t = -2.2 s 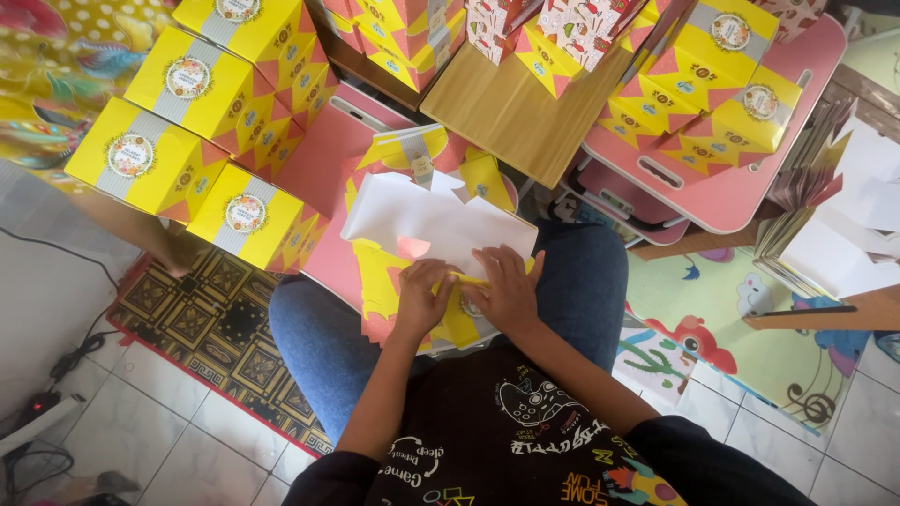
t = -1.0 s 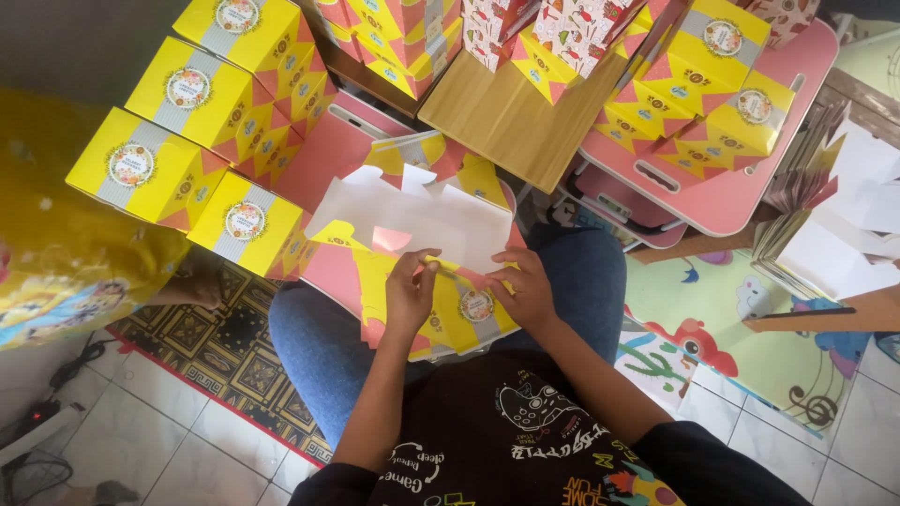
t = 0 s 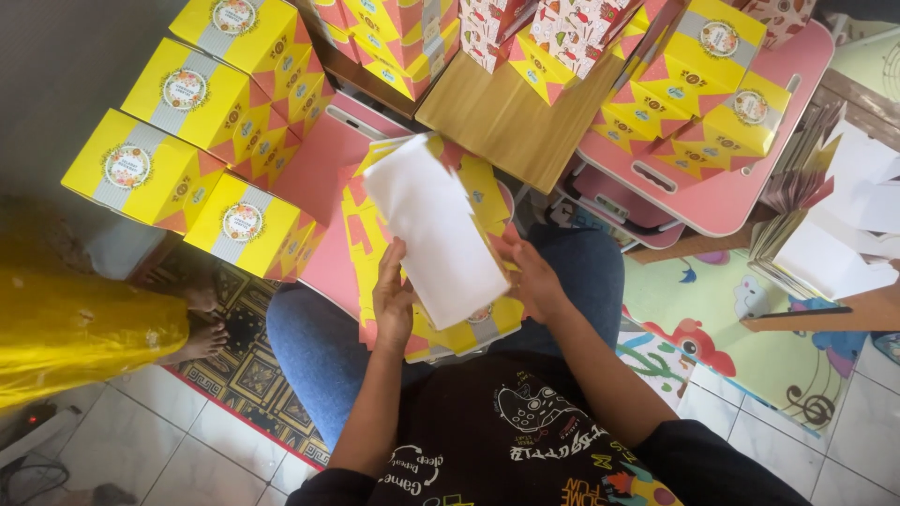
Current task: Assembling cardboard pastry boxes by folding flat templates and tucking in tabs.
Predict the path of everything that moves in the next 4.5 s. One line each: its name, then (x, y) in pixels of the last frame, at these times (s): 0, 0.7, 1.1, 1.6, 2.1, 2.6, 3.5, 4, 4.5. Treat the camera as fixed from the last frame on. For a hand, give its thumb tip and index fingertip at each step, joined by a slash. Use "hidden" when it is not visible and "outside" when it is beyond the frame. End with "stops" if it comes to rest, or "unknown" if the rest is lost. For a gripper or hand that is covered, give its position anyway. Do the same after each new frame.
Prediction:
yellow and pink cardboard pastry box: (435, 233) (434, 241) (432, 238) (414, 240) (444, 247) (453, 246) (448, 247) (447, 248) (442, 252)
left hand: (416, 296)/(400, 245) (408, 277)/(407, 256) (476, 314)/(452, 289) (403, 322)/(403, 302) (403, 323)/(406, 307) (416, 306)/(417, 303) (424, 302)/(423, 309) (427, 299)/(426, 300) (432, 300)/(432, 300)
right hand: (517, 244)/(505, 234) (461, 285)/(480, 260) (459, 285)/(481, 259) (485, 252)/(491, 223) (487, 249)/(487, 213) (478, 267)/(472, 256) (473, 275)/(465, 259) (475, 276)/(465, 262) (468, 285)/(455, 275)

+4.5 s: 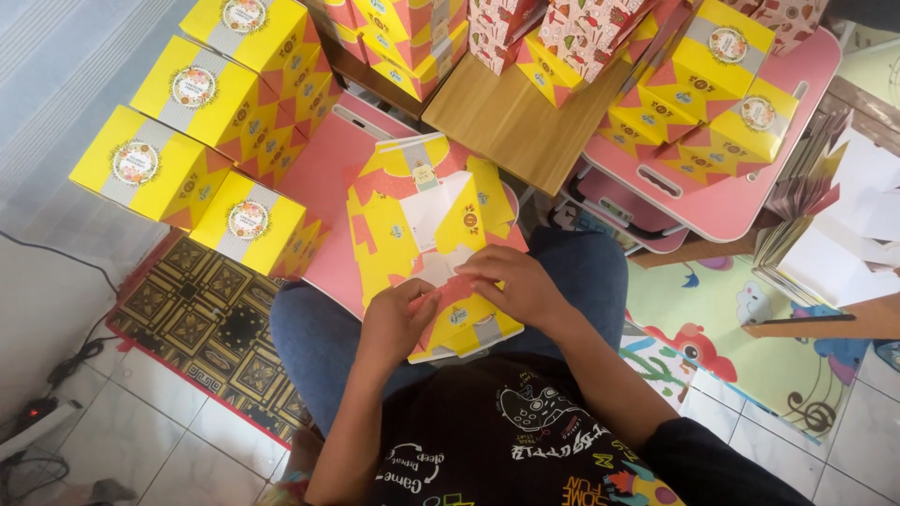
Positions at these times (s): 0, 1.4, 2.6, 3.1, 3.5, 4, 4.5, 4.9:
yellow and pink cardboard pastry box: (447, 250) (439, 239) (453, 245) (461, 240) (419, 251) (419, 263) (424, 269) (426, 272)
left hand: (436, 298)/(436, 299) (345, 269)/(312, 237) (464, 298)/(402, 254) (448, 298)/(460, 272) (388, 271)/(412, 268) (394, 269)/(406, 294) (398, 275)/(423, 284) (395, 275)/(421, 287)
right hand: (473, 284)/(460, 274) (475, 286)/(469, 287) (465, 264)/(463, 262) (462, 262)/(465, 260) (434, 330)/(424, 301) (465, 260)/(446, 247) (461, 276)/(446, 270) (453, 282)/(444, 276)

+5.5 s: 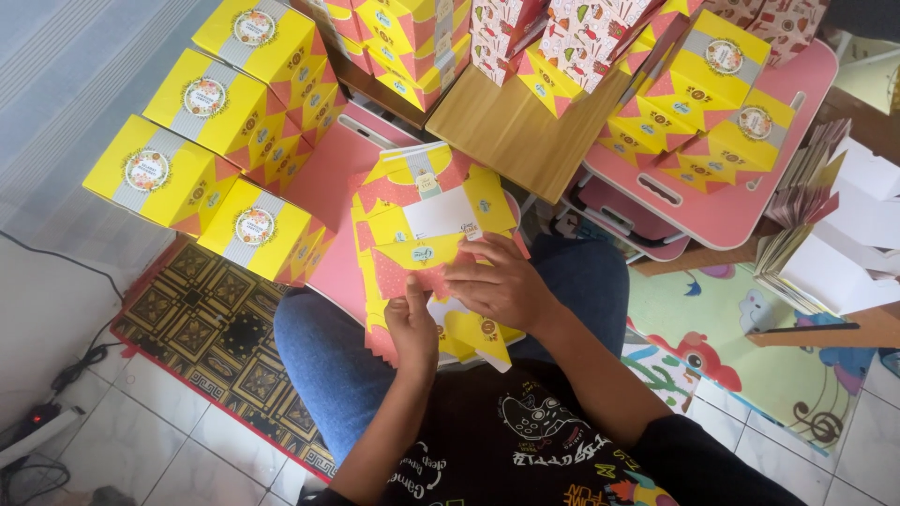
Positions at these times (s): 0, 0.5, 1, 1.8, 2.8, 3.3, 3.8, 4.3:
left hand: (406, 287)/(435, 295) (414, 276)/(450, 302) (428, 281)/(453, 289) (402, 333)/(421, 272) (428, 331)/(409, 291) (426, 318)/(383, 285) (423, 304)/(390, 282) (410, 298)/(399, 295)
right hand: (452, 286)/(445, 283) (449, 286)/(444, 282) (456, 282)/(453, 240) (485, 263)/(488, 258) (487, 309)/(469, 276) (476, 310)/(487, 268) (471, 294)/(480, 261) (466, 292)/(475, 263)

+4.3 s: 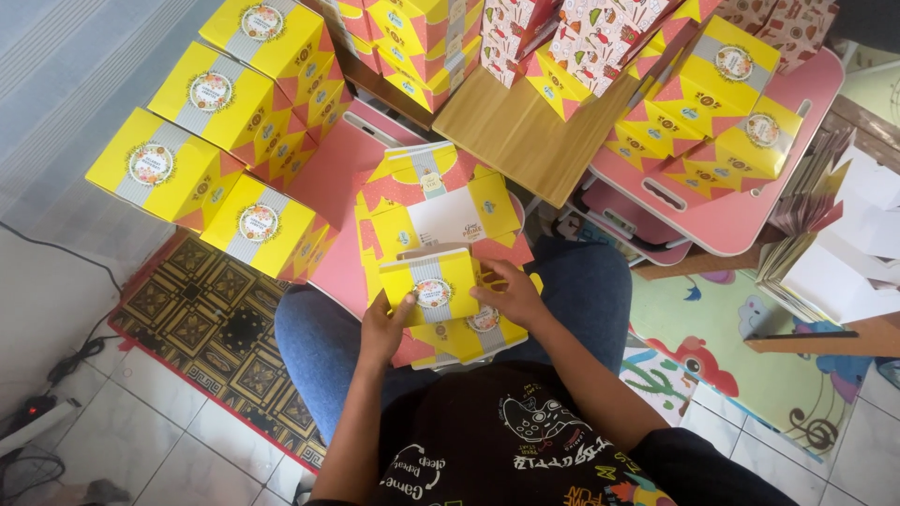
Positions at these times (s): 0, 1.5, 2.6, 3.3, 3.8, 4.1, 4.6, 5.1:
yellow and pink cardboard pastry box: (430, 285) (428, 285) (447, 283) (451, 277) (447, 278) (446, 277) (443, 277) (430, 267)
left hand: (411, 296)/(400, 293) (400, 293)/(392, 278) (425, 310)/(398, 274) (465, 309)/(412, 257) (476, 307)/(408, 263) (479, 307)/(396, 265) (468, 307)/(386, 270) (416, 319)/(356, 254)
right hand: (468, 291)/(477, 262) (467, 293)/(470, 262) (486, 294)/(482, 264) (465, 287)/(471, 253) (452, 280)/(471, 272) (461, 276)/(474, 272) (450, 282)/(463, 248) (483, 301)/(501, 229)

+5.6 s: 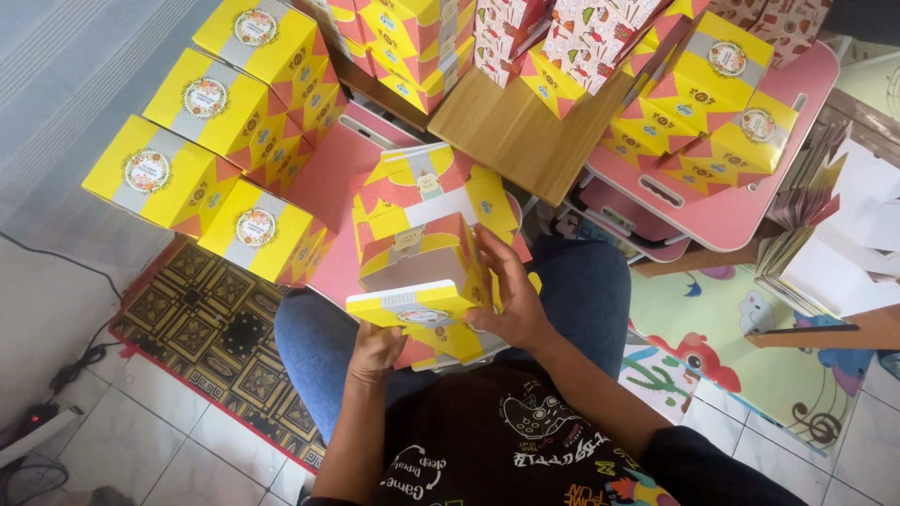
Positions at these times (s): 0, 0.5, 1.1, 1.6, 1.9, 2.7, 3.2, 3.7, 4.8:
yellow and pink cardboard pastry box: (422, 277) (426, 274) (432, 276) (435, 275) (435, 274) stops
left hand: (403, 338)/(395, 294) (372, 314)/(387, 270) (395, 310)/(382, 254) (401, 309)/(379, 255) (403, 307)/(380, 257) (413, 307)/(390, 256) stops
right hand: (459, 321)/(481, 235) (470, 310)/(484, 237) (480, 298)/(482, 230) (483, 292)/(486, 228) (487, 286)/(487, 260) (502, 277)/(503, 268) (501, 275)/(500, 266) (498, 276)/(501, 262) (494, 286)/(485, 235)

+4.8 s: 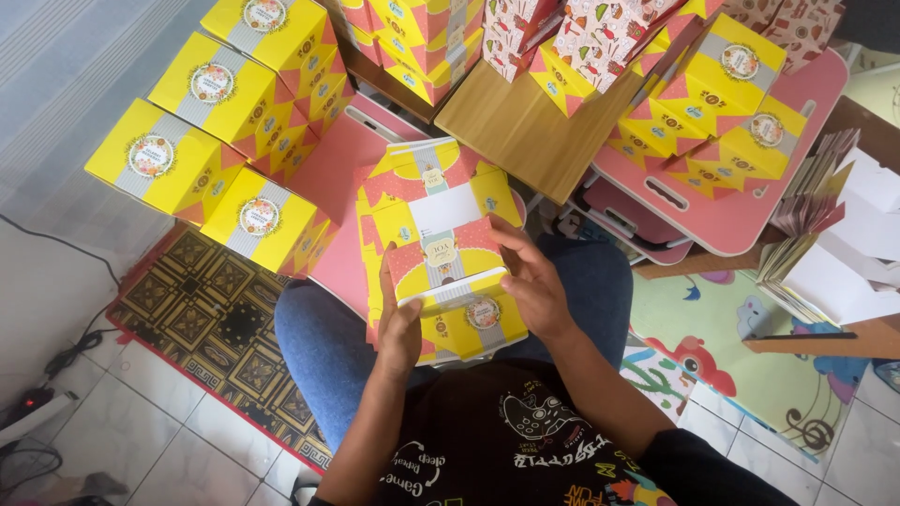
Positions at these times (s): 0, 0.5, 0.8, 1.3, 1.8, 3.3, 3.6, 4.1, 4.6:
yellow and pink cardboard pastry box: (446, 267) (445, 267) (447, 266) (446, 272) (447, 279) (438, 280) (438, 266) (412, 278) (396, 266)
left hand: (419, 305)/(393, 248) (419, 306)/(391, 248) (416, 306)/(382, 247) (422, 325)/(389, 250) (426, 300)/(395, 255) (388, 268)/(385, 258) (402, 276)/(424, 273) (383, 280)/(350, 276) (424, 313)/(366, 291)
right hand: (498, 282)/(491, 231) (494, 282)/(484, 237) (499, 280)/(490, 235) (498, 273)/(485, 236) (498, 274)/(482, 244) (476, 269)/(480, 235) (462, 266)/(500, 219) (437, 297)/(471, 251) (427, 287)/(453, 255)

